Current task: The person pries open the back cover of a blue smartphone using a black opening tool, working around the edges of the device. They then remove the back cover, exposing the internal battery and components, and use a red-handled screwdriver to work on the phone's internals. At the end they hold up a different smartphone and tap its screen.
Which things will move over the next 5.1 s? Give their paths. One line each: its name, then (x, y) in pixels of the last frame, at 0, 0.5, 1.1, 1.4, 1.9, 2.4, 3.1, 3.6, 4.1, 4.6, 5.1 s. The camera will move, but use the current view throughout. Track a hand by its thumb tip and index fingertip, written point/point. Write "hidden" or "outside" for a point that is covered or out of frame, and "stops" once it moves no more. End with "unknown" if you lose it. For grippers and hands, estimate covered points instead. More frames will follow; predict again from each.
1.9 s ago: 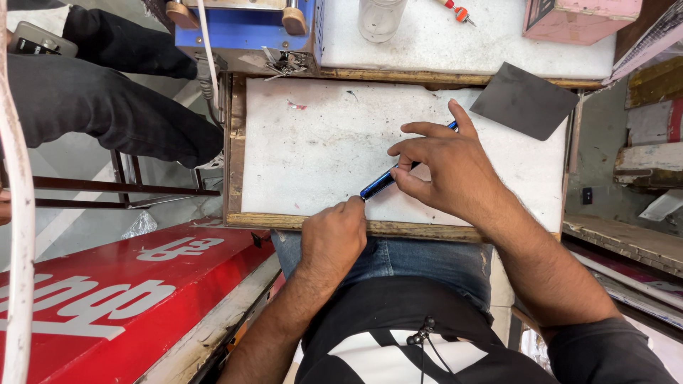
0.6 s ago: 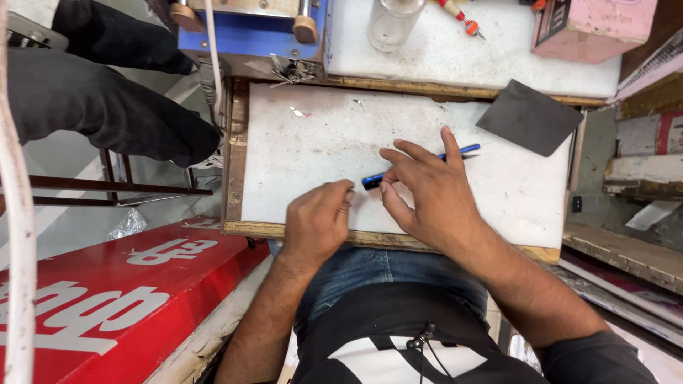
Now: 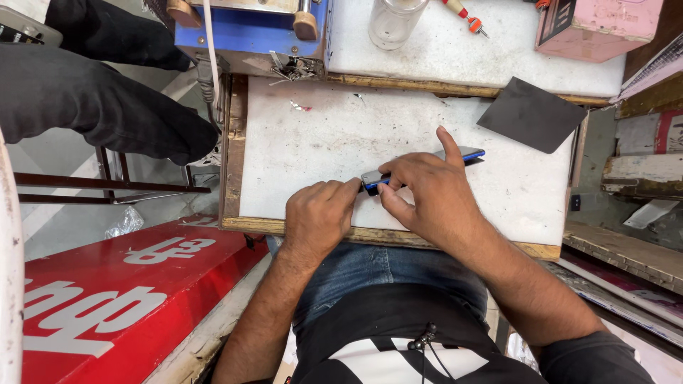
blue smartphone body: (423, 167) (420, 155) (420, 157) (418, 157) (423, 170) (416, 167) (420, 152) (421, 152) (418, 151) (422, 150) (425, 149)
phone back cover: (425, 175) (420, 161) (421, 164) (419, 163) (424, 177) (418, 174) (421, 158) (422, 158) (419, 157) (422, 155) (427, 158)
left hand: (353, 193)/(353, 182) (349, 187)/(349, 186) (350, 186)/(350, 183) (348, 190)/(349, 185) (343, 201)/(345, 195) (354, 196)/(351, 187) (347, 180)/(350, 175) (349, 183)/(353, 174) (346, 179)/(353, 173) (352, 181)/(357, 177) (360, 183)/(359, 178)
right hand: (385, 188)/(396, 191) (377, 176)/(386, 175) (378, 177)/(387, 179) (377, 177)/(385, 178) (381, 190)/(389, 189) (376, 185)/(388, 187) (377, 170)/(389, 172) (378, 170)/(392, 174) (377, 170)/(386, 173) (379, 168)/(392, 171) (406, 157)/(414, 158)

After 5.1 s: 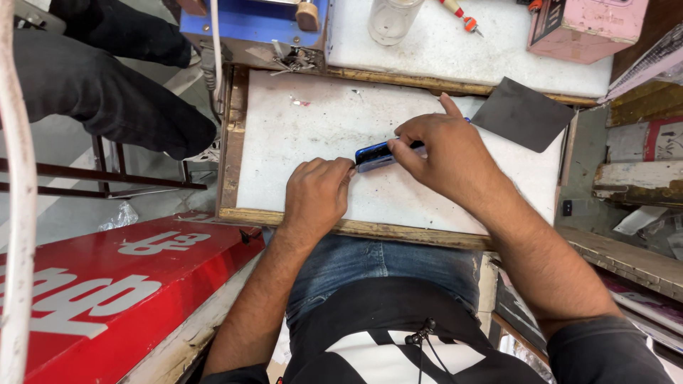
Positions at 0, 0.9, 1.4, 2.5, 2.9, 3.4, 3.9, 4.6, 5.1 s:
blue smartphone body: (413, 140) (415, 149) (407, 144) (409, 142) (407, 138) (401, 136) (401, 126) stops
phone back cover: (414, 148) (418, 159) (410, 156) (412, 154) (410, 150) (404, 147) (402, 132) (398, 125) (398, 125)
left hand: (349, 173)/(348, 168) (336, 178)/(339, 166) (338, 182)/(339, 174) (336, 171)/(345, 166) (329, 169)/(340, 165) (335, 170)/(338, 163) (346, 185)/(345, 179) (370, 180)/(370, 172) (374, 178)/(372, 159)
right hand: (394, 147)/(402, 148) (397, 170)/(406, 170) (391, 168)/(401, 167) (391, 162)/(402, 165) (390, 160)/(401, 163) (385, 155)/(396, 160) (382, 135)/(396, 138) (385, 137)/(387, 112) (384, 137)/(384, 113)

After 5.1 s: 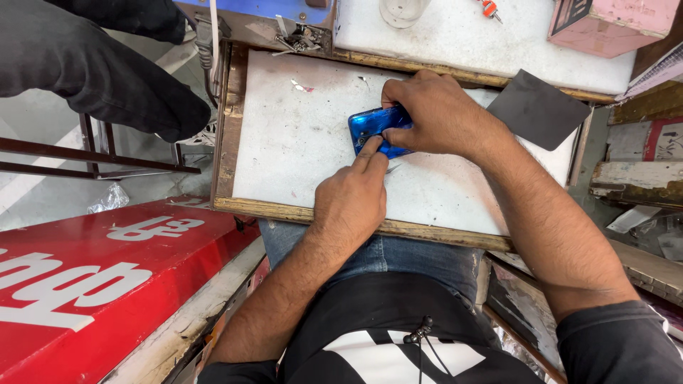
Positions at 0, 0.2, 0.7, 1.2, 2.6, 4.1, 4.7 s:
blue smartphone body: (408, 124) (408, 124) (407, 128) (402, 129) (399, 130) (395, 128) (390, 127)
phone back cover: (408, 125) (408, 125) (407, 129) (402, 130) (401, 141) (401, 145) (394, 144)
black opening tool: hidden hidden hidden (315, 167) (337, 155) (339, 164) (311, 159)
left hand: (380, 181)/(378, 160) (380, 183)/(378, 158) (379, 187)/(378, 158) (318, 171)/(313, 167) (339, 158)/(332, 156) (339, 171)/(334, 162) (309, 165)/(309, 143)
right hand: (391, 138)/(393, 112) (391, 135)/(393, 110) (396, 122)/(395, 110) (373, 140)/(391, 110) (368, 156)/(390, 123) (378, 167)/(388, 142) (373, 162)/(384, 141)

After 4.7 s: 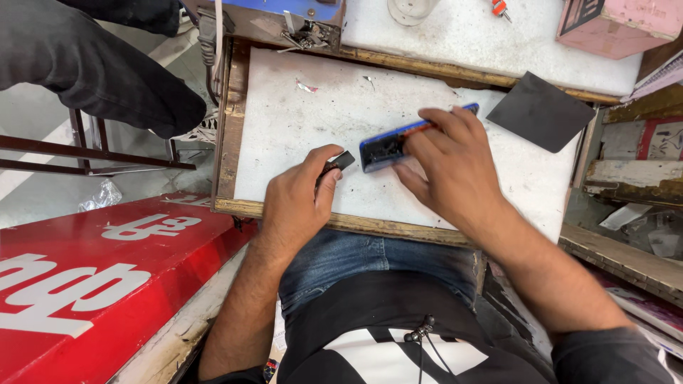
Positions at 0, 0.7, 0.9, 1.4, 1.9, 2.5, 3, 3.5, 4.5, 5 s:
phone back cover: (422, 150) (424, 162) (425, 161) (427, 163) (424, 163) (424, 165) (421, 162) (420, 161) (428, 166) (426, 167)
black opening tool: (336, 164) (347, 151) (358, 146) (357, 144) (356, 142) (355, 143) (353, 139) (352, 137) (353, 176) (355, 176)
left hand: (335, 171)/(335, 149) (368, 179)/(355, 154) (373, 166)/(363, 152) (373, 162)/(363, 149) (371, 159)/(362, 148) (369, 161)/(360, 150) (367, 157)/(358, 147) (366, 155)/(357, 145) (341, 182)/(344, 178) (340, 185)/(347, 181)
right hand: (399, 169)/(412, 148) (411, 180)/(410, 172) (413, 178)/(413, 172) (413, 175)/(416, 180) (409, 175)/(410, 178) (407, 177)/(411, 182) (407, 176)/(413, 181) (406, 178)/(408, 180) (427, 186)/(417, 184) (425, 189)/(414, 185)

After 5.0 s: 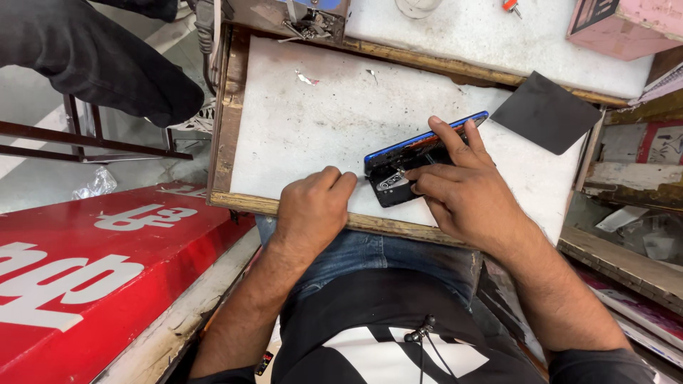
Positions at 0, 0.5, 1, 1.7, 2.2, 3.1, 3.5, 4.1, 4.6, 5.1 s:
blue smartphone body: (428, 141) (426, 137) (425, 136) (423, 133) (420, 128) (410, 125) (420, 133) (433, 139) (440, 148) (440, 140)
phone back cover: (430, 173) (431, 175) (430, 181) (431, 178) (434, 173) (426, 177) (420, 179) (387, 165) (422, 162) (417, 160)
black opening tool: (357, 178) (336, 157) (314, 134) stops
left hand: (342, 188)/(350, 184) (352, 182)/(355, 181) (324, 143)/(305, 119) (395, 198)/(386, 183) (403, 200)/(391, 179) (393, 221)/(390, 189) (383, 206)/(375, 182) (371, 138)/(374, 123) (391, 127)/(404, 114) (381, 127)/(386, 118)
right hand: (429, 195)/(418, 191) (429, 197)/(421, 194) (428, 207)/(419, 197) (427, 209)/(424, 198) (436, 206)/(429, 193) (409, 149)/(388, 96) (421, 147)/(429, 111) (442, 143)/(434, 118) (465, 143)/(438, 110) (467, 136)/(454, 109)

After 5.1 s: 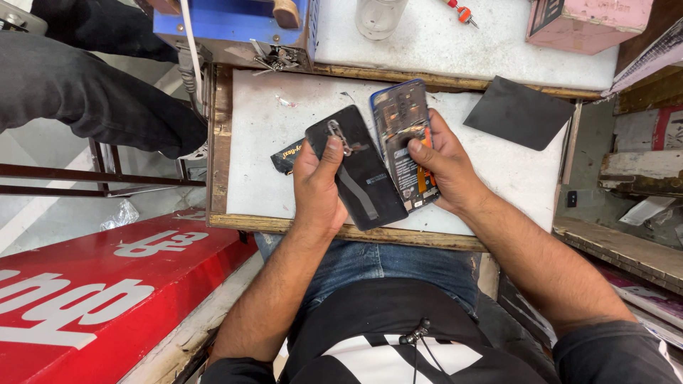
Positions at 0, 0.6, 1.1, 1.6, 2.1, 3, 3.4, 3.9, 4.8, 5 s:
blue smartphone body: (407, 145) (405, 138) (396, 143) (392, 150) (378, 173) (377, 166) stops
phone back cover: (356, 167) (308, 166) (281, 137) stops
red-handled screwdriver: (456, 6) (456, 6) (456, 6) (456, 6) (456, 6) outside (455, 12) (350, 173) (374, 133) (378, 137)
left hand: (333, 140)/(340, 131) (298, 133)/(298, 121) (288, 126)/(263, 99) (370, 180)/(365, 145) (350, 189)/(336, 165) (313, 183)/(312, 168) (317, 182)/(316, 169) (339, 177)/(339, 160) (381, 132)/(368, 102) (388, 137)/(376, 110)
right hand: (414, 140)/(404, 116) (408, 135)/(408, 111) (420, 132)/(405, 107) (411, 146)/(414, 90) (411, 162)/(414, 133) (462, 17)/outside (465, 29)/(473, 23) (376, 184)/(376, 161) (403, 178)/(398, 161) (404, 181)/(400, 165)

